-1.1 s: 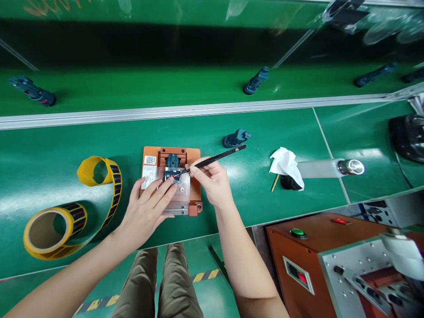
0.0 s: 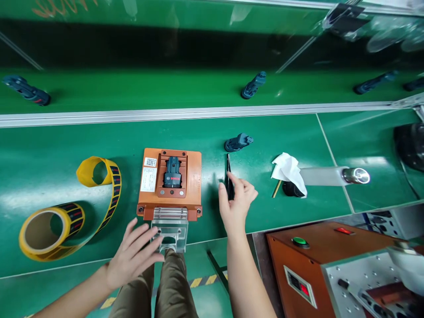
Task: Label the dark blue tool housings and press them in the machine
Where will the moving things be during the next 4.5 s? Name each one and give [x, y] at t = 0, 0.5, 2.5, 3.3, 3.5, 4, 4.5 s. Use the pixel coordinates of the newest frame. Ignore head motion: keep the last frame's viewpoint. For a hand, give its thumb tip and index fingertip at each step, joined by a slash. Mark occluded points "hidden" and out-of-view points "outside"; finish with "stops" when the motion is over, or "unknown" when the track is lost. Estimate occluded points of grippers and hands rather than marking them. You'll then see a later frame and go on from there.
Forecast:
left hand: [156, 249]/[163, 239] [151, 230]/[145, 204] unknown
right hand: [220, 186]/[223, 174] [182, 188]/[171, 179] unknown

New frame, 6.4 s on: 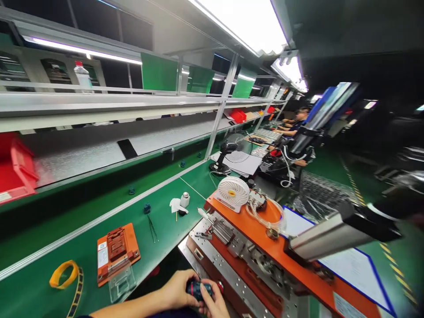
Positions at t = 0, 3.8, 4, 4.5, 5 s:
dark blue tool housing: [200, 290] [196, 276] [201, 268] [207, 293] [211, 280]
left hand: [202, 310]/[200, 286] [194, 288]/[198, 272] [196, 279]/[199, 266] [208, 307]/[211, 291] [212, 292]/[211, 275]

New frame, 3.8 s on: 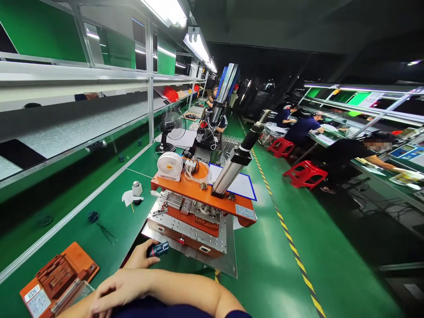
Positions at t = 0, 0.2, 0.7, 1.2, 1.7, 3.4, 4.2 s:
dark blue tool housing: [158, 250] [159, 241] [169, 256] [171, 245] [185, 222] hidden hidden
dark blue tool housing: hidden hidden hidden hidden [205, 215] [169, 264] outside
left hand: [158, 260]/[159, 246] [158, 252]/[159, 241] [172, 265]/[172, 252] [173, 252]/[171, 241] [185, 227]/[184, 218] [157, 272]/[158, 251] outside

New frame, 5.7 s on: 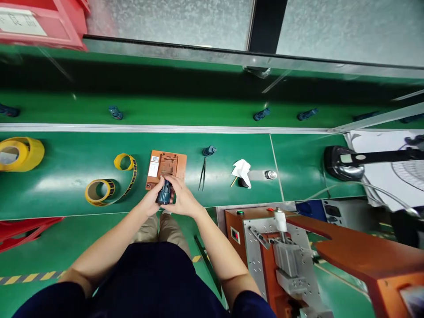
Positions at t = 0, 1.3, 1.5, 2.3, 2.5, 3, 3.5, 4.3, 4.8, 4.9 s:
black tweezers: [203, 174] [205, 173] [207, 175] [155, 158] [150, 157] [178, 157] [190, 160] [191, 159] [191, 160] [196, 162]
dark blue tool housing: [165, 192] [170, 165] stops
left hand: [164, 177]/[171, 189] [148, 169]/[147, 164] [139, 163]/[136, 159] [129, 173]/[128, 177] [129, 173]/[129, 177] [138, 161]/[133, 155] [166, 192]/[170, 183] [165, 190]/[171, 180] [165, 187]/[173, 173] [167, 188]/[173, 171]
right hand: [163, 204]/[164, 174] [205, 182]/[206, 182] [205, 184]/[208, 183] [143, 163]/[145, 160] [139, 163]/[141, 161] [166, 161]/[169, 161] [179, 164]/[180, 164] [177, 164]/[179, 164] [179, 164]/[181, 163] [186, 163]/[188, 162]

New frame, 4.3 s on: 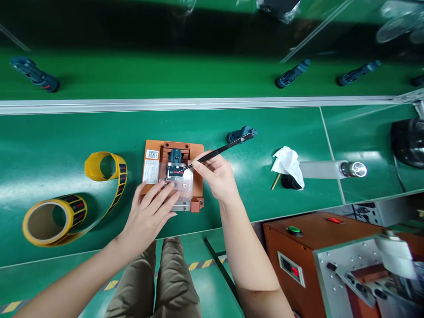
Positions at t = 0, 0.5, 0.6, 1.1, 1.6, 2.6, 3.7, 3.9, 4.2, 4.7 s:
black tweezers: [220, 150] [220, 152] [232, 156] [220, 166] stops
clear hinged jig cover: [177, 186] [177, 186] [177, 186] [178, 237] [168, 226] stops
left hand: [171, 209]/[181, 192] [169, 204]/[183, 179] [174, 206]/[182, 176] [165, 238]/[177, 247] [158, 221]/[157, 204] [157, 216]/[158, 201] unknown
right hand: [193, 162]/[195, 161] [195, 162]/[198, 159] [210, 159]/[212, 157] [218, 176]/[221, 165] [187, 187]/[175, 175] [165, 182]/[180, 165] unknown

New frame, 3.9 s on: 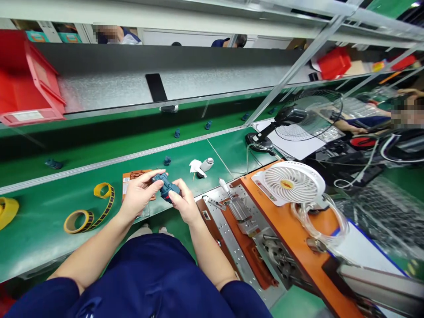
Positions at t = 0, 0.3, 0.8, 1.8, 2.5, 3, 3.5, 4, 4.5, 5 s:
dark blue tool housing: [167, 187] [164, 184] [138, 177] [148, 178] [159, 192] [204, 226] [207, 249] [196, 237] [190, 237] [188, 239]
left hand: [163, 180]/[164, 171] [164, 173]/[166, 168] [150, 161]/[145, 170] [149, 186]/[160, 172] [155, 195]/[169, 180] [201, 229]/[206, 216] [204, 259]/[212, 241] [189, 242]/[198, 232] [187, 244]/[193, 232] [186, 248]/[191, 235]
right hand: [168, 191]/[170, 191] [171, 178]/[169, 186] [146, 178]/[144, 186] [148, 193]/[159, 178] [153, 205]/[170, 194] [197, 234]/[209, 220] [215, 248]/[213, 235] [198, 236]/[198, 231] [192, 234]/[192, 230] [189, 236]/[190, 232]

